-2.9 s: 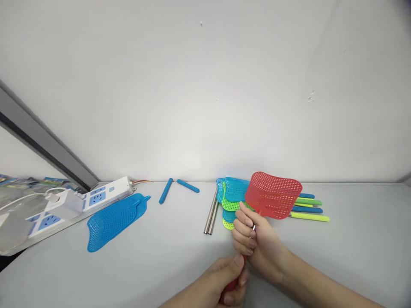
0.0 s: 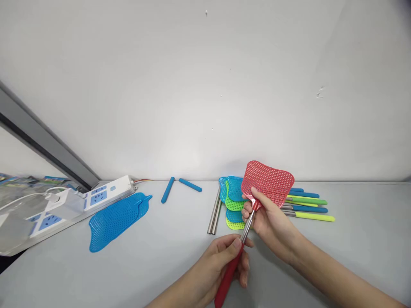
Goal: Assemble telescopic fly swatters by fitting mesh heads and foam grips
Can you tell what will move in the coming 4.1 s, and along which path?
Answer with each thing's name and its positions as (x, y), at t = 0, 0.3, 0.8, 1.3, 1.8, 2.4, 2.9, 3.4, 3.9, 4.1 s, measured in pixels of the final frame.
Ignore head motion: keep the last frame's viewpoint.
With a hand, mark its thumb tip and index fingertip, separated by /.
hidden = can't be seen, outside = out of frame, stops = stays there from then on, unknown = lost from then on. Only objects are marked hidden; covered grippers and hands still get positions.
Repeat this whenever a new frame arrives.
red telescopic fly swatter: (257, 203) (259, 200) (258, 205) (262, 209) (264, 211) (271, 204) (284, 203) (278, 209) (268, 210) (265, 209)
left hand: (240, 237)/(252, 246) (245, 242)/(254, 260) (240, 245)/(245, 268) (246, 245)/(250, 274) (250, 257)/(249, 284) (253, 255)/(247, 302) (263, 259)/(252, 285) (257, 259)/(249, 278) (255, 255)/(246, 286) (253, 253)/(247, 286)
right hand: (255, 188)/(249, 197) (259, 186)/(248, 196) (260, 188)/(248, 214) (271, 198)/(264, 224) (270, 201)/(267, 228) (275, 190)/(277, 223) (290, 196)/(285, 230) (285, 201)/(279, 228) (274, 198)/(270, 225) (271, 197)/(269, 224)

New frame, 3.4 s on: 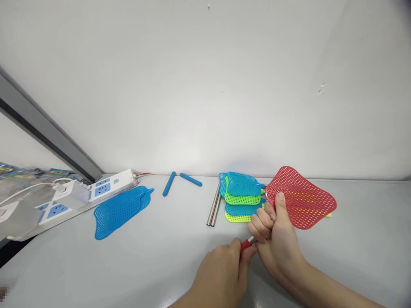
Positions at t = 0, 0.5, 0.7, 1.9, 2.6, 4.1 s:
red telescopic fly swatter: (275, 204) (266, 204) (263, 203) (269, 195) (273, 196) (193, 166)
left hand: (253, 249)/(245, 267) (252, 246)/(242, 273) (250, 244)/(243, 274) (248, 240)/(243, 272) (241, 247)/(243, 258) (234, 208)/(236, 221)
right hand: (282, 195)/(275, 221) (271, 192)/(267, 218) (269, 191)/(266, 217) (275, 185)/(271, 209) (283, 187)/(273, 211) (225, 217)/(221, 222)

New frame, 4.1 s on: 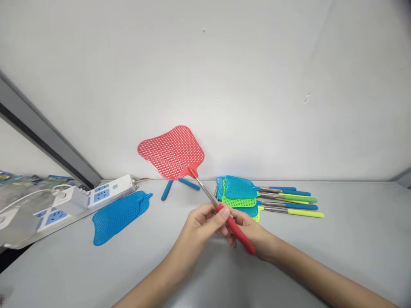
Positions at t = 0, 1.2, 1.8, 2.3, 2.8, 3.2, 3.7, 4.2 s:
red telescopic fly swatter: (191, 170) (179, 219) (188, 209) (186, 212) (200, 225) (205, 234) (211, 234) (212, 233)
left hand: (229, 209)/(232, 222) (220, 206)/(230, 222) (203, 199)/(225, 207) (192, 203)/(210, 205) (206, 218)/(221, 206) (220, 230)/(229, 216) (223, 230)/(231, 244) (225, 228)/(232, 255)
right hand: (222, 219)/(219, 224) (237, 209)/(231, 230) (241, 209)/(233, 224) (237, 220)/(231, 232) (233, 220)/(231, 245) (230, 224)/(227, 261) (228, 224)/(229, 252) (226, 225)/(233, 254)

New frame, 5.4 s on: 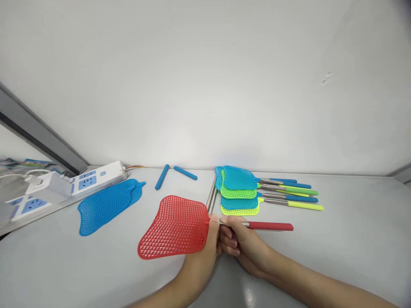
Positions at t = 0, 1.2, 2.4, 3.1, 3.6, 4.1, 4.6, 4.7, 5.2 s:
red telescopic fly swatter: (207, 222) (204, 225) (198, 223) (196, 223) (192, 223) (191, 222) (190, 218) stops
left hand: (219, 218)/(224, 235) (213, 221)/(222, 215) (217, 220)/(230, 222) (214, 215)/(229, 209) (211, 213)/(226, 208) (209, 214)/(225, 207) (224, 218)/(227, 208) (226, 219)/(230, 209) (215, 215)/(232, 219)
right hand: (223, 219)/(232, 236) (226, 218)/(230, 240) (222, 218)/(228, 242) (226, 221)/(237, 239) (228, 220)/(239, 237) (228, 217)/(240, 237) (227, 215)/(235, 237) (229, 214)/(236, 237) (227, 217)/(233, 242)

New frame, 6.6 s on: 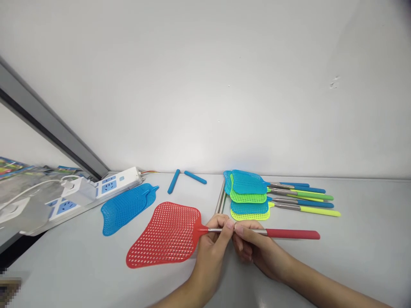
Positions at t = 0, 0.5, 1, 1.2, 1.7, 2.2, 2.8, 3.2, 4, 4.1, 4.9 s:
red telescopic fly swatter: (200, 229) (200, 229) (200, 231) (199, 231) (200, 231) (200, 231) (200, 231) (200, 229) (202, 221) (202, 221) (200, 215)
left hand: (231, 221)/(234, 233) (232, 221)/(235, 235) (232, 222)/(234, 232) (233, 221)/(235, 233) (234, 222)/(239, 245) (234, 222)/(239, 244) (234, 220)/(239, 248) (233, 219)/(234, 249) (232, 214)/(231, 240) (232, 214)/(231, 239) (229, 211)/(228, 234)
right hand: (236, 225)/(243, 249) (237, 225)/(243, 249) (237, 225)/(243, 250) (237, 225)/(243, 250) (238, 226)/(244, 250) (238, 224)/(243, 248) (237, 225)/(243, 249) (237, 225)/(243, 248) (239, 218)/(252, 234) (240, 218)/(252, 233) (246, 216)/(258, 232)

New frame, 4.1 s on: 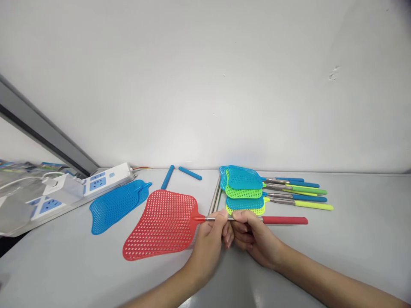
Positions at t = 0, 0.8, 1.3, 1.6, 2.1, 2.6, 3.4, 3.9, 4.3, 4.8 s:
red telescopic fly swatter: (196, 218) (194, 212) (193, 211) (192, 210) (192, 207) (189, 204) (186, 200) (183, 198) (179, 196) (175, 195)
left hand: (227, 210)/(225, 236) (224, 207)/(222, 231) (222, 208)/(218, 228) (219, 205)/(217, 227) (217, 201)/(215, 223) (211, 197)/(211, 222) (205, 193)/(206, 216) (200, 191)/(204, 214) (196, 189)/(201, 211) (190, 187)/(194, 208)

